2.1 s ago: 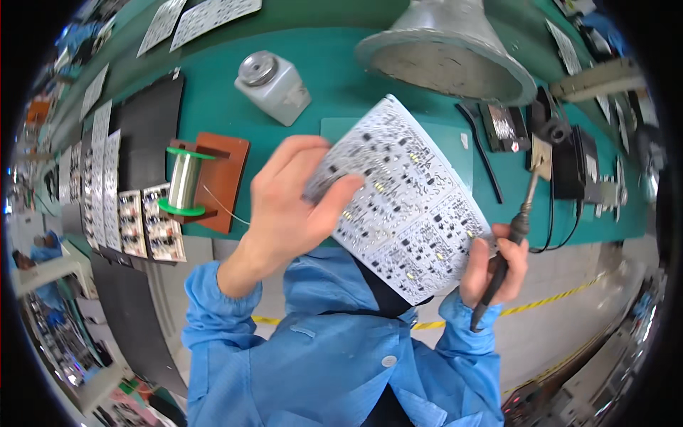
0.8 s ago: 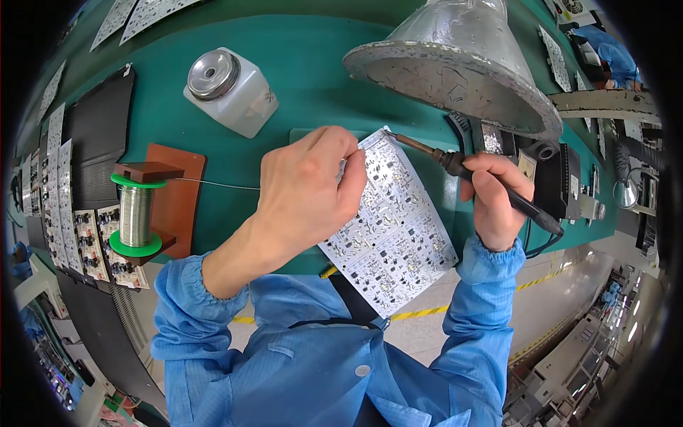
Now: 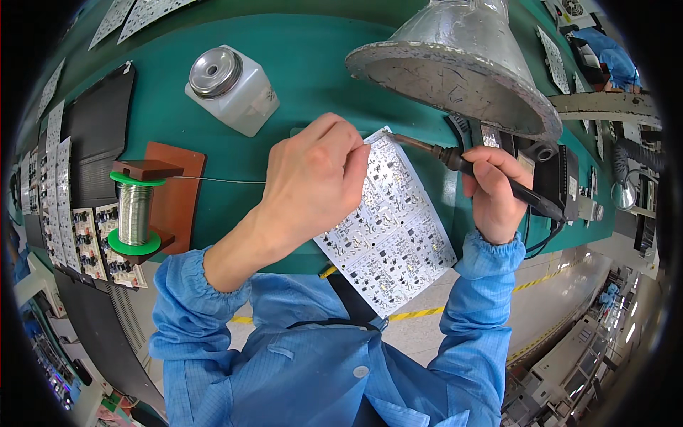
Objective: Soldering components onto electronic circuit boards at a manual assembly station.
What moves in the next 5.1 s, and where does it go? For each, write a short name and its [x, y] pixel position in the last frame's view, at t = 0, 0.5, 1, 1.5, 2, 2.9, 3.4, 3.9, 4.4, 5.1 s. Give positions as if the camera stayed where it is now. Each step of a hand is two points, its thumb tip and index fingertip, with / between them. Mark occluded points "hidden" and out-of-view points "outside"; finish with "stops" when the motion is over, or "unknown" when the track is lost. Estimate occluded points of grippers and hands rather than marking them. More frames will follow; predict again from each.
soldering iron: [470, 168] [451, 195] [437, 203] [445, 205] [469, 230] [455, 216] [454, 213] [453, 218] [511, 218] [478, 193]
solder wire: [243, 181] [243, 180] [244, 177] [195, 191] stops
left hand: [357, 149]/[351, 150] [350, 147]/[349, 150] [359, 144]/[351, 150] [367, 152]/[362, 144] [384, 153]/[387, 139] [387, 155]/[390, 139] [387, 154]/[389, 139] [386, 154]/[388, 140] [386, 154]/[390, 140] [383, 157]/[388, 147]
right hand: [480, 165]/[465, 154] [454, 198]/[451, 181] [433, 208]/[439, 192] [416, 231]/[438, 203] [449, 263]/[461, 233] [442, 237]/[446, 219] [448, 230]/[452, 211] [446, 230]/[452, 213] [500, 222]/[515, 203] [477, 217]/[471, 191]

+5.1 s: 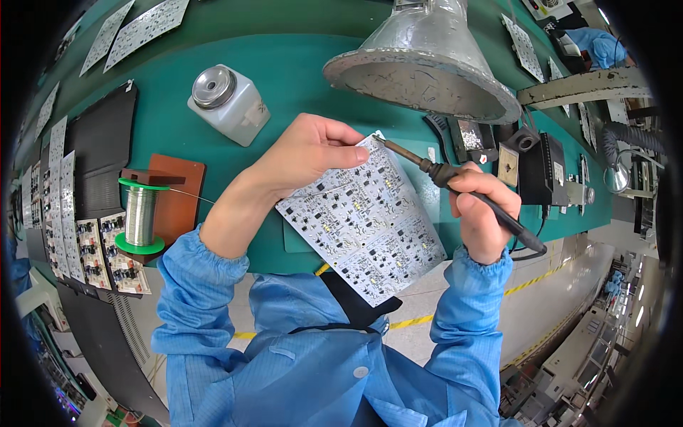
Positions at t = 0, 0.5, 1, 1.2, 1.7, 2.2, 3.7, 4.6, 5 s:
soldering iron: [457, 181] [478, 187] [500, 207] [488, 207] [475, 224] [519, 219] [522, 275] [469, 229] [472, 238]
white circuit board panel: [363, 218] [363, 218] [362, 217] [364, 218] [366, 228] [367, 232] [395, 277] [241, 4] [241, 4]
left hand: [366, 157]/[371, 150] [365, 158]/[372, 151] [366, 157]/[370, 154] [368, 160]/[374, 154] [381, 178]/[388, 164] [380, 194]/[391, 174] [327, 280]/[318, 236] [174, 10]/[156, 6] [97, 73]/[91, 69]
right hand: [459, 204]/[450, 181] [488, 210]/[478, 186] [491, 214]/[498, 194] [482, 209]/[486, 191] [491, 268]/[480, 235] [523, 254]/[525, 218] [499, 326]/[484, 287] [437, 243]/[470, 231] [445, 246]/[477, 232]

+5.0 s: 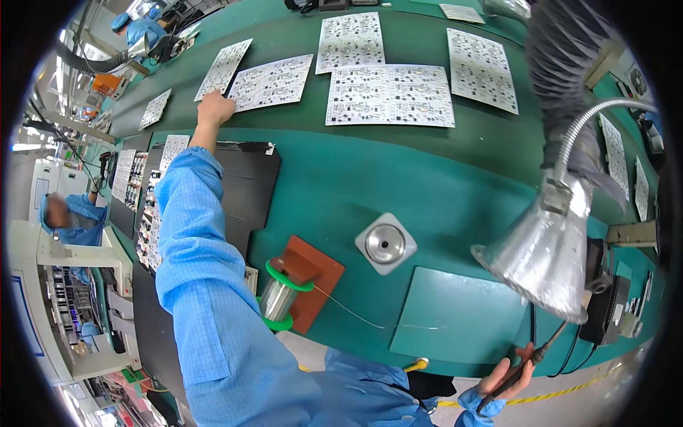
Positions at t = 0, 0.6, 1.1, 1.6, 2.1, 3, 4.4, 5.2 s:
soldering iron: [528, 364] [517, 374] [516, 369] [523, 360] [534, 376] [507, 367] [439, 393] [432, 392]
white circuit board panel: [223, 68] [223, 68] [220, 72] [203, 71] [302, 221] [460, 345] [457, 330] [457, 330]
solder wire: [368, 322] [368, 322] [368, 322] [368, 322] [368, 322] [368, 322] [334, 328] [333, 327]
left hand: [225, 99]/[217, 91] [215, 90]/[211, 95] [214, 93]/[208, 101] [179, 82]/[182, 78] [131, 315]/[146, 275] [381, 362]/[384, 359] [381, 358]/[382, 359] [379, 357]/[381, 358]
right hand: [506, 364]/[533, 361] [506, 368]/[530, 363] [505, 366]/[528, 360] [505, 363]/[526, 358] [498, 393]/[533, 379] [463, 390]/[497, 374] [422, 416]/[431, 399] [417, 414]/[424, 401]

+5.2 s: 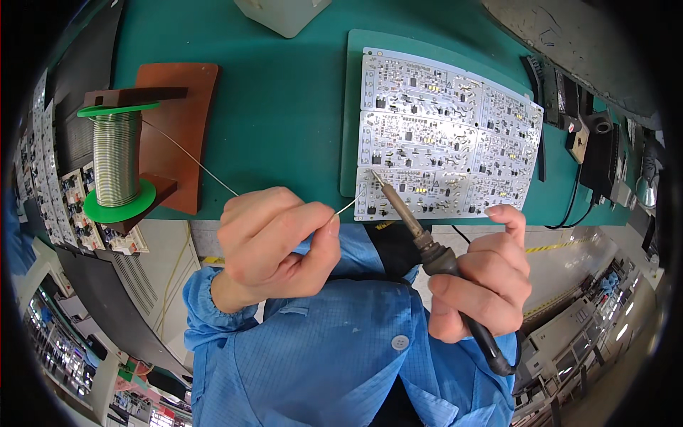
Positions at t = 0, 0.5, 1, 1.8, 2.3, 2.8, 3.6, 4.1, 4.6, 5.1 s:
soldering iron: [442, 262] [487, 221] [466, 203] [500, 181] [576, 197] [543, 185] [499, 252] [506, 253] [527, 223] [517, 214]
solder wire: [219, 179] [218, 153] [212, 143] [211, 131] [227, 127] [234, 160] [309, 165] [312, 162] [321, 119] [313, 112]
left hand: [324, 215]/[327, 215] [337, 185]/[342, 181] [338, 166]/[340, 160] [343, 146]/[350, 140] [338, 128]/[340, 123] [321, 146]/[319, 140] [404, 201]/[419, 198] [405, 199]/[427, 193] [422, 158]/[442, 154] [418, 151]/[441, 145]
right hand: [429, 313]/[430, 282] [488, 259]/[492, 238] [460, 239]/[463, 215] [507, 215]/[509, 189] [575, 213]/[585, 185] [510, 197]/[545, 184] [491, 275]/[492, 265] [500, 276]/[502, 265] [519, 252]/[523, 230] [510, 241]/[514, 221]

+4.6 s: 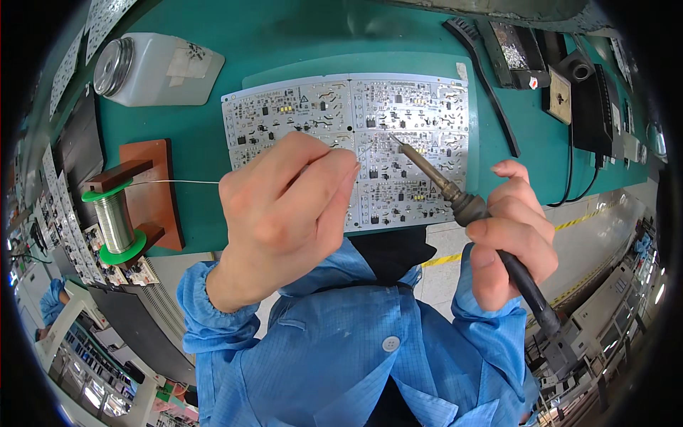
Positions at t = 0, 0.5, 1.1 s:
soldering iron: [474, 216] [456, 207] [487, 201]
right hand: [468, 252]/[469, 225] [452, 241]/[452, 217] [486, 239]/[486, 210]

